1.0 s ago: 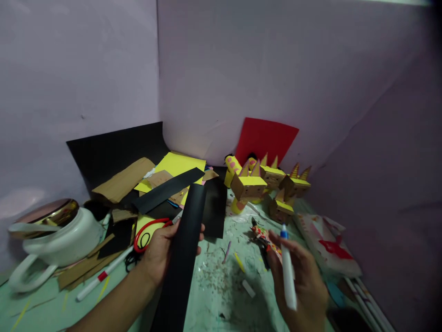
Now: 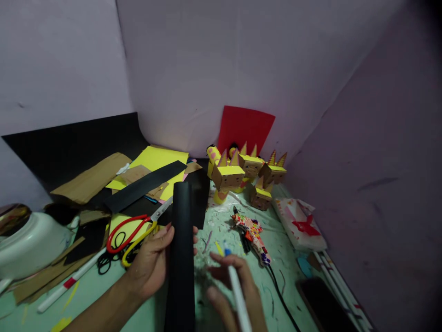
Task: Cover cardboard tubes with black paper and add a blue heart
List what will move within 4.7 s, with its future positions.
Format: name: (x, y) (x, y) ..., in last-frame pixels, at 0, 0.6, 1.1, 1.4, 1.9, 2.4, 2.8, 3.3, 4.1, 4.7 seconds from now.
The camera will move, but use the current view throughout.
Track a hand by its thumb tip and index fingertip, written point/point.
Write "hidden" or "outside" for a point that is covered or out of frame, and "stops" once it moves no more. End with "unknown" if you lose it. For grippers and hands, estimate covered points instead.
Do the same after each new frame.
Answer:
rolled black paper: (182, 254) (168, 241) (171, 244) (169, 243) (167, 239) (174, 261) (177, 268) (175, 273) (203, 268) (203, 268)
white marker with blue band: (238, 293) (237, 178) (259, 194) (239, 181) (243, 184) (246, 287) (245, 289) (237, 267) (224, 295) (241, 279)
white marker cap: (226, 273) (226, 273) (226, 273) (226, 273) (226, 273) (226, 273) (226, 273) (226, 272) (209, 287) (207, 287)
left hand: (181, 230)/(188, 225) (168, 220)/(175, 212) (173, 221)/(180, 215) (171, 223)/(178, 215) (168, 223)/(175, 213) (171, 227)/(181, 217) (178, 232)/(186, 225) (187, 239)/(179, 220) (213, 293)/(220, 287) (204, 291)/(220, 291)
right hand: (214, 287)/(222, 263) (214, 179)/(240, 166) (232, 194)/(260, 180) (217, 183)/(245, 169) (222, 184)/(249, 171) (255, 286)/(237, 271) (257, 294)/(231, 269) (231, 280)/(227, 275) (210, 297)/(221, 295) (215, 295)/(210, 293)

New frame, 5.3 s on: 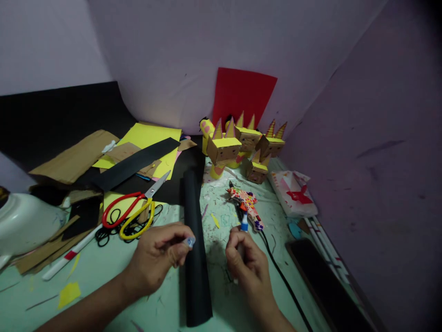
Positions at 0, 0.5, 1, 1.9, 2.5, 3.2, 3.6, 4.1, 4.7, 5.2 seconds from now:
rolled black paper: (195, 238) (195, 238) (195, 238) (195, 238) (195, 241) (182, 228) (184, 228) stops
white marker with blue band: (242, 232) (219, 254) (207, 256) (280, 224) (272, 211) stops
white marker cap: (190, 243) (191, 233) (195, 248) (270, 207) (275, 196) stops
left hand: (189, 244)/(194, 248) (188, 232)/(199, 234) (194, 246)/(201, 248) (184, 222)/(185, 212) (189, 215)/(178, 202) (184, 219)/(186, 204) (182, 219)/(186, 203) stops
right hand: (227, 244)/(225, 259) (213, 257)/(200, 255) (208, 259)/(201, 245) (276, 237)/(267, 215) (195, 243)/(201, 221) (209, 237)/(208, 236) (209, 234)/(214, 232) (214, 230)/(213, 224) (216, 228)/(214, 228) (212, 227)/(207, 223)

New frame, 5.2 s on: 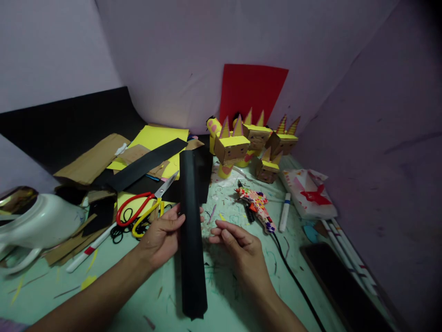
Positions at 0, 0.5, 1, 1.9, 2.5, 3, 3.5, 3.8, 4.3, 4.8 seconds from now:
rolled black paper: (191, 231) (193, 237) (198, 230) (198, 230) (194, 237) (200, 233) (197, 233) (194, 232) (196, 234) (198, 237)
left hand: (188, 218)/(193, 204) (198, 220)/(184, 197) (200, 243)/(213, 248) (190, 229)/(195, 233) (201, 218)/(188, 197) (197, 221)/(198, 205) (191, 209)/(195, 199) (190, 208)/(193, 200) (190, 213)/(193, 199) (189, 208)/(190, 199)
right hand: (220, 228)/(215, 223) (221, 229)/(219, 225) (208, 241)/(213, 234) (207, 257)/(202, 243) (202, 249)/(208, 227) (212, 237)/(206, 230) (202, 262)/(202, 237) (198, 263)/(202, 238) (202, 269)/(198, 236) (223, 222)/(203, 244)

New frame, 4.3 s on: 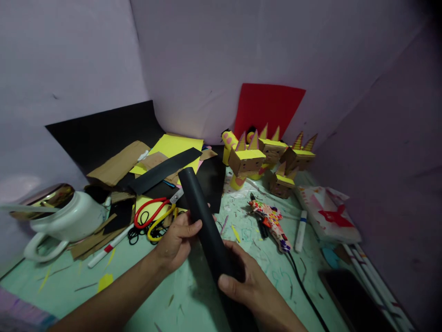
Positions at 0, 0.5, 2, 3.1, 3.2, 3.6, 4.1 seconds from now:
rolled black paper: (212, 243) (213, 247) (222, 234) (228, 269) stops
left hand: (207, 222)/(209, 208) (205, 217)/(206, 208) (198, 216)/(199, 203) (215, 235)/(218, 222) (217, 237)/(218, 224) (219, 241)/(218, 230) (200, 219)/(195, 208)
right hand: (219, 280)/(213, 246) (239, 235)/(217, 255) (244, 273)/(240, 237) (222, 260)/(212, 258) (222, 261)/(212, 258) (218, 254)/(210, 256) (224, 249)/(218, 264)

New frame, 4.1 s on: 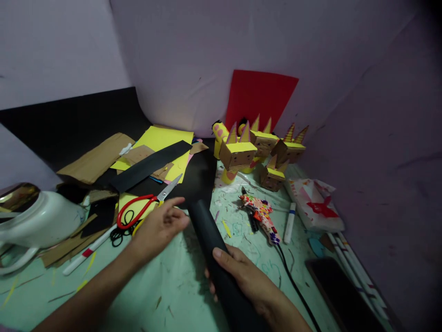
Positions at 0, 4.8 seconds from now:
rolled black paper: (221, 267) (232, 265)
right hand: (214, 248)/(209, 261) (229, 267)/(218, 275)

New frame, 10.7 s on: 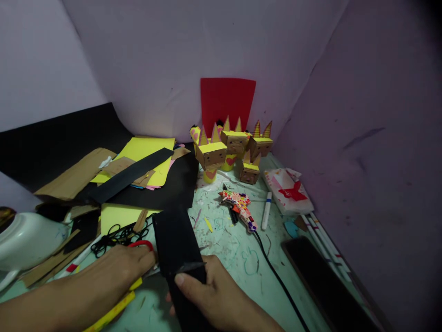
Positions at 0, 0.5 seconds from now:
right hand: (172, 278)/(170, 296) (171, 287)/(169, 302)

